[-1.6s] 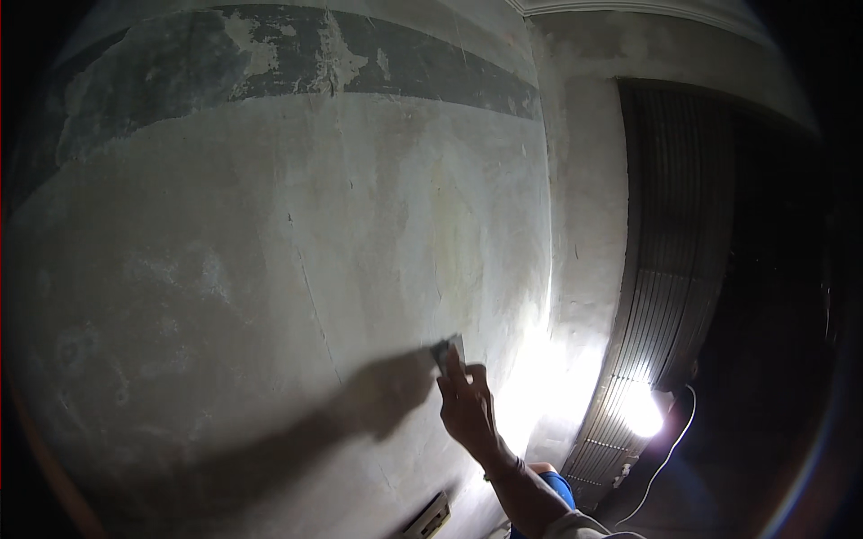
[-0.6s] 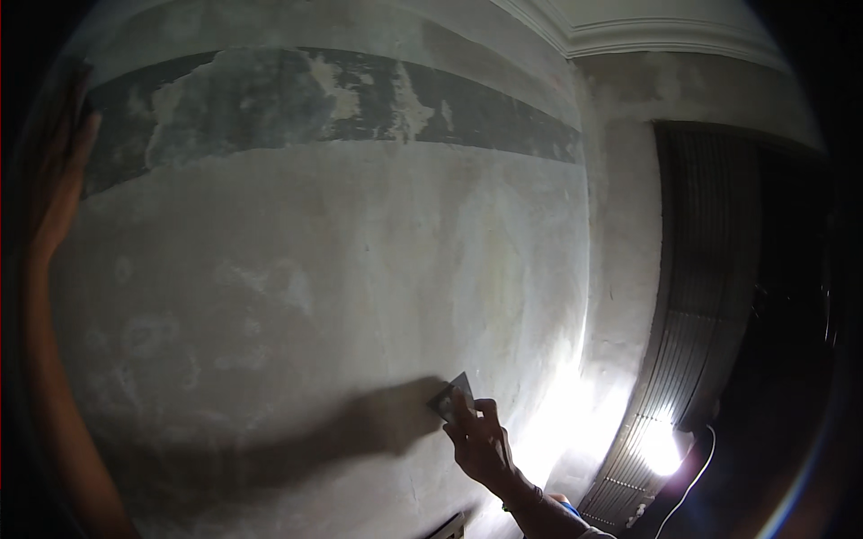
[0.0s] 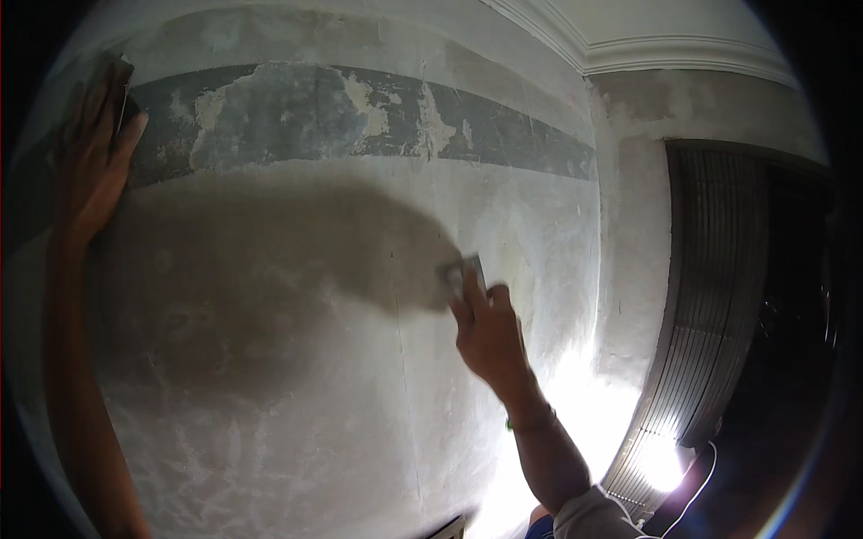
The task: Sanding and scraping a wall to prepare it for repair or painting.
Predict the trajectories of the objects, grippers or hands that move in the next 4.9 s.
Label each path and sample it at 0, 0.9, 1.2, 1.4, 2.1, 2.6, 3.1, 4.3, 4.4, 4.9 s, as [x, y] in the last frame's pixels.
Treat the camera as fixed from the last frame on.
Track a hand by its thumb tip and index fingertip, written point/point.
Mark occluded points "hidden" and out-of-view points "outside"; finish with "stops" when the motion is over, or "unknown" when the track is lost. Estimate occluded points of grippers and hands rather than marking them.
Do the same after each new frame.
metal putty scraper: [462, 278] [413, 186] [405, 166] [420, 149] [438, 173] [415, 167] [403, 176] [413, 188] [422, 189] [398, 182]
white and blue sandpaper sheet: [116, 97] [165, 126] [250, 112] [300, 104] [356, 109] [261, 103] [331, 101] [255, 109] [181, 80] [153, 93]
left hand: [128, 123]/[121, 76] [232, 139]/[206, 79] [312, 140]/[288, 77] [360, 125]/[339, 67] [407, 147]/[403, 96] [306, 124]/[304, 69] [378, 123]/[369, 81] [298, 139]/[309, 104] [238, 120]/[251, 82] [199, 98]/[205, 61]
right hand: [451, 307]/[469, 269] [404, 200]/[423, 171] [395, 180]/[415, 152] [409, 171]/[429, 145] [431, 195]/[446, 171] [408, 191]/[423, 165] [390, 202]/[410, 175] [398, 219]/[415, 184] [413, 216]/[432, 183] [391, 211]/[409, 179]

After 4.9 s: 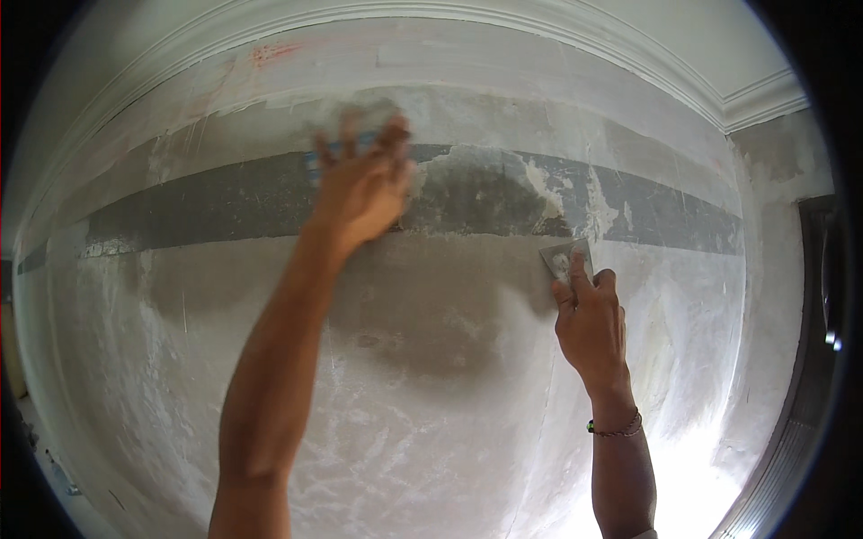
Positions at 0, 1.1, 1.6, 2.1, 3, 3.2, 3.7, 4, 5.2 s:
metal putty scraper: [568, 260] [471, 168] [472, 166] [476, 166] [476, 162] [476, 166] [478, 162] [476, 166] [475, 157]
white and blue sandpaper sheet: [359, 155] [356, 169] [355, 171] [357, 171] [357, 174] [357, 175] [361, 176] [364, 177] [369, 183]
left hand: [402, 167]/[402, 135] [391, 184]/[390, 148] [394, 183]/[393, 148] [393, 182]/[393, 147] [396, 180]/[392, 146] [396, 181]/[394, 146] [403, 187]/[399, 150] [403, 186]/[399, 150] [408, 186]/[407, 152]
right hand: [560, 286]/[577, 258] [468, 189]/[486, 182] [473, 191]/[489, 185] [480, 193]/[491, 187] [483, 190]/[493, 184] [480, 193]/[492, 188] [484, 191]/[495, 191] [482, 192]/[492, 191] [482, 185]/[492, 181]

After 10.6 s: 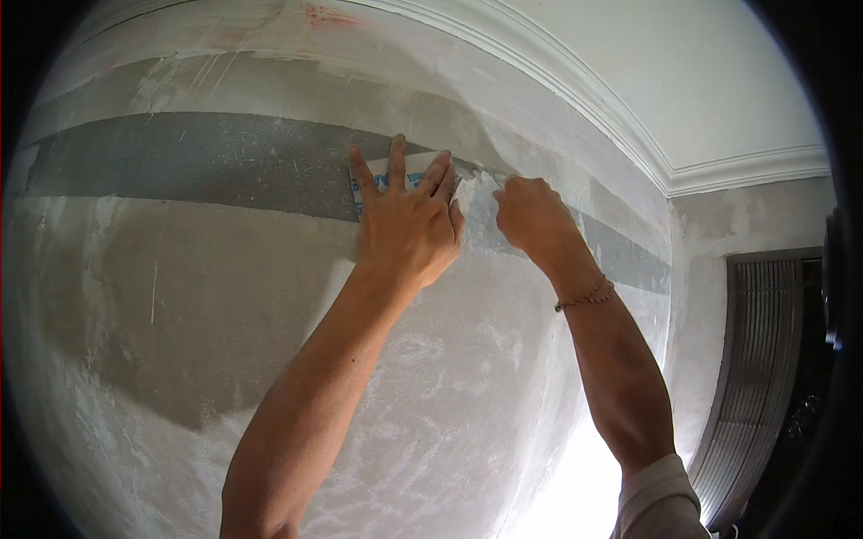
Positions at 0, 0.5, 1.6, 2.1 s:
right hand: [502, 203]/[512, 208] [513, 204]/[518, 208] [520, 211]/[521, 216] [514, 206]/[519, 213]

